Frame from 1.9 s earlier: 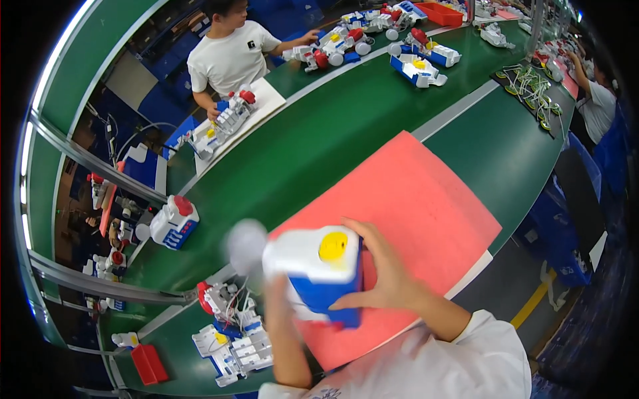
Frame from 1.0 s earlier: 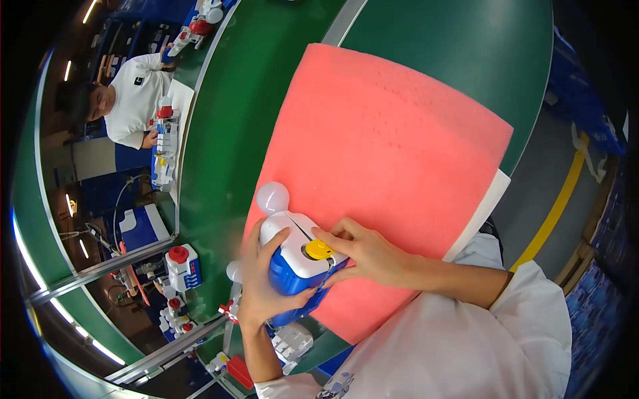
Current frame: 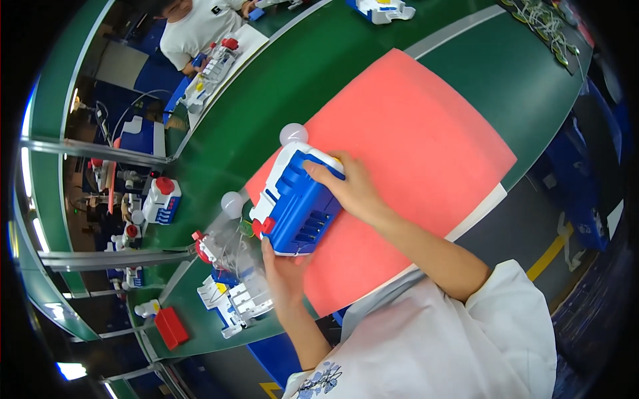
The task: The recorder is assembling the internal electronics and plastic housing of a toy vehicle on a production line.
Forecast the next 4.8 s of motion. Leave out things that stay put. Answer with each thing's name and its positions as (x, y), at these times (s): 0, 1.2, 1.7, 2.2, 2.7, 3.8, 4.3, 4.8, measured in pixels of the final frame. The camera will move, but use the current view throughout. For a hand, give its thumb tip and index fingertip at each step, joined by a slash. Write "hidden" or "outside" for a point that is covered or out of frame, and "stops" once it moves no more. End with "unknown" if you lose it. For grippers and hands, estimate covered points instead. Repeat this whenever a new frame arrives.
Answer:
assembled white and blue toy vehicle: (298, 199) (347, 173) (263, 193) (235, 133) (194, 153) (159, 198) stops
white and blue housing half with battery compartment: outside outside outside outside (373, 6) (360, 201) (360, 176) (360, 176)
white and blue housing half with yellow speaker: (382, 8) (382, 8) (382, 8) (382, 8) (382, 8) (412, 242) (404, 221) (404, 221)
red wheel and white motor gearbox: outside outside outside outside outside (313, 263) (300, 248) (289, 231)
translucent white bulb: outside outside outside outside outside outside (260, 191) (337, 89)
small curved yellow plastic piece: hidden hidden hidden hidden hidden (331, 223) (417, 208) (417, 208)
left hand: (262, 240)/(276, 223) (353, 242)/(278, 197) (322, 207)/(289, 165) (243, 145)/(221, 121) (204, 181)/(184, 166) (295, 235)/(289, 220) (289, 237)/(292, 225) (323, 241)/(295, 221)
right hand: (307, 168)/(326, 160) (414, 124)/(379, 114) (329, 185)/(309, 141) (345, 60)/(345, 26) (362, 32)/(373, 18) (411, 219)/(407, 198) (267, 206)/(262, 187) (303, 116)/(297, 89)

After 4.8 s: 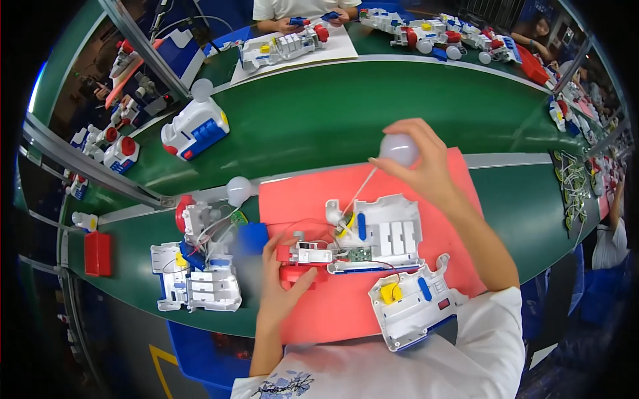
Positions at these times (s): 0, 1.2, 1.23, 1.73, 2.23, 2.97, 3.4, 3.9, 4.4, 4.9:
red wheel and white motor gearbox: (306, 262) (314, 264) (314, 264) (314, 264) (314, 264) (314, 264) (314, 264) (314, 264) (331, 271) (336, 237)
translucent white bulb: (398, 150) (387, 167) (400, 169) (414, 179) (416, 176) (401, 180) (397, 175) (405, 175) (406, 186) (406, 186)
blue battery cover: (252, 237) (437, 320) (442, 314) (440, 295) stops
left hand: (315, 275)/(297, 243) (418, 335)/(434, 317) (415, 335)/(430, 314) (339, 234)/(332, 199) (360, 234)/(357, 206) (355, 231)/(351, 208) (357, 232)/(354, 206) (308, 273)/(297, 218) (315, 278)/(346, 249) (351, 262)/(324, 207)
right hand: (373, 165)/(385, 138) (374, 173)/(380, 161) (384, 177)/(390, 165) (408, 184)/(404, 167) (404, 184)/(403, 169) (390, 184)/(401, 172) (386, 182)/(396, 169) (383, 170)/(393, 148) (360, 285)/(322, 207) (361, 265)/(349, 204)

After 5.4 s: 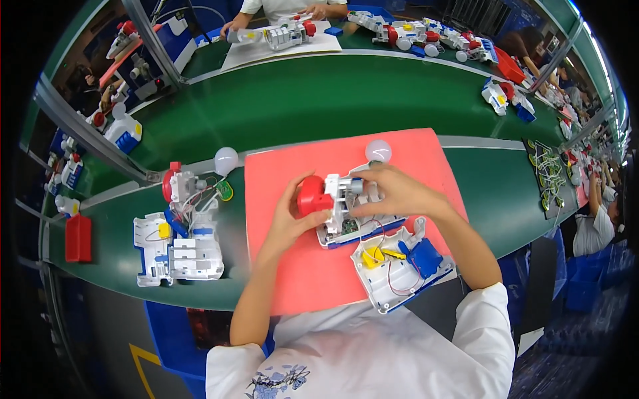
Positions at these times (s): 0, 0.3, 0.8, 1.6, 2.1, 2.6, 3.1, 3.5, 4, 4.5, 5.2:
red wheel and white motor gearbox: (324, 198) (335, 179) (344, 186) (342, 180) (334, 165) (319, 169) (312, 164) (321, 173) (321, 166) (317, 171) (323, 187)
left hand: (330, 217)/(313, 171) (326, 207)/(300, 177) (368, 220)/(339, 204) (372, 222)/(343, 207) (339, 231)/(336, 211) (328, 213)/(328, 192) (323, 208)/(322, 204) (334, 213)/(330, 203) (330, 206)/(330, 197) (337, 221)/(332, 219) (342, 245)/(339, 230)
right hand: (360, 217)/(354, 172) (339, 210)/(330, 160) (350, 212)/(343, 155) (347, 203)/(344, 149) (331, 187)/(346, 140) (308, 184)/(329, 125) (303, 185)/(316, 129) (309, 195)/(320, 144) (311, 182)/(326, 142) (311, 186)/(324, 145) (322, 205)/(316, 162)

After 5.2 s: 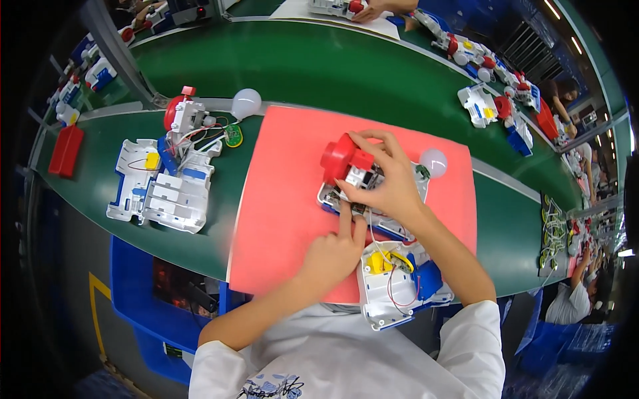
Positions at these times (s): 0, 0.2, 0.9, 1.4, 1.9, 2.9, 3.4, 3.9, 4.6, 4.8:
white and blue housing half with yellow speaker: (397, 284) (397, 284) (397, 284) (397, 284) (397, 284) (397, 284) (397, 284) (395, 288) (366, 280) (361, 277)
red wheel and white motor gearbox: (349, 167) (348, 166) (355, 167) (357, 181) (348, 181) (335, 197) (328, 167) (342, 159) stops
small curved yellow plastic piece: (402, 259) (402, 259) (402, 259) (402, 259) (402, 259) (402, 259) (402, 259) (402, 259) (380, 270) (390, 265)
left hand: (346, 237)/(348, 220) (349, 243)/(353, 217) (359, 250)/(362, 221) (362, 273)/(366, 248) (353, 280)/(361, 253) (336, 198)/(324, 134) (327, 153)/(327, 137) (323, 185)/(323, 169) (322, 318)/(330, 299) (310, 306)/(310, 289)
right hand: (343, 186)/(352, 136) (345, 189)/(349, 137) (354, 196)/(357, 141) (356, 217)/(359, 160) (347, 212)/(349, 164) (333, 228)/(357, 171) (394, 189)/(406, 140) (411, 267)/(423, 254) (373, 283)/(378, 264) (395, 261)/(395, 244)

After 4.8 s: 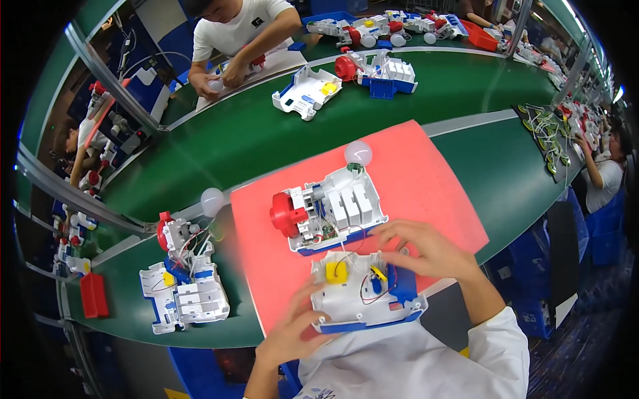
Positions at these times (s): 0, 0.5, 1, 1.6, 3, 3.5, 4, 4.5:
blue battery cover: (402, 284) (402, 284) (329, 287) hidden (288, 278) (278, 253) (313, 260) (313, 260)
small curved yellow plastic piece: (378, 272) (375, 205) (379, 190) (376, 231) (380, 190) (391, 203) (399, 203) (388, 188)
left hand: (337, 333)/(327, 321) (323, 296)/(313, 263) (329, 234)/(326, 241) (382, 268)/(369, 241) (313, 243)/(305, 248) (328, 240)/(320, 230) (334, 223)/(336, 175) unknown
right hand: (380, 268)/(375, 253) (371, 220)/(370, 206) (383, 198)/(370, 192) (365, 242)/(372, 220) (383, 195)/(366, 188) (393, 214)/(382, 202) (397, 215)/(387, 201) (388, 201)/(378, 182)

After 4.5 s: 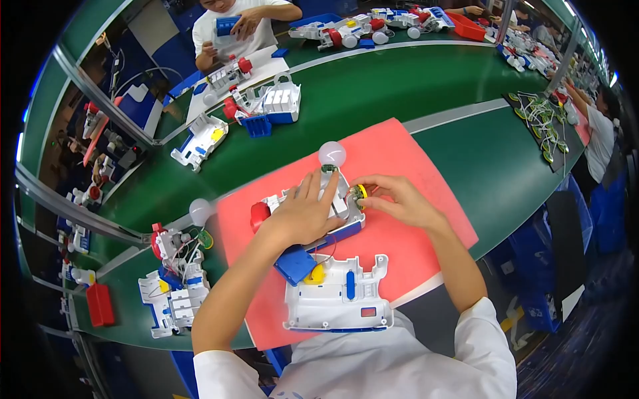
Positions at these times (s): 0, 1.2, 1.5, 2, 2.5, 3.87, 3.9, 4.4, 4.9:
white and blue housing half with yellow speaker: (336, 294) (328, 306) (327, 318) (285, 304) (197, 251) (253, 243) (257, 242) (241, 248) (303, 155)
blue battery cover: (296, 264) (296, 264) (291, 259) (326, 211) (306, 236) (308, 245) (310, 244) (312, 246) hidden
small curved yellow plastic piece: (360, 192) (354, 206) (354, 206) (354, 206) (354, 206) (354, 206) (354, 206) (354, 206) hidden
right hand: (365, 204)/(354, 185) (365, 351)/(367, 334) (299, 289)/(302, 260) (325, 214)/(310, 193) (313, 245)/(299, 238) (321, 242)/(304, 240) (321, 241)/(303, 238) (327, 251)/(305, 244) (295, 236)/(319, 116)

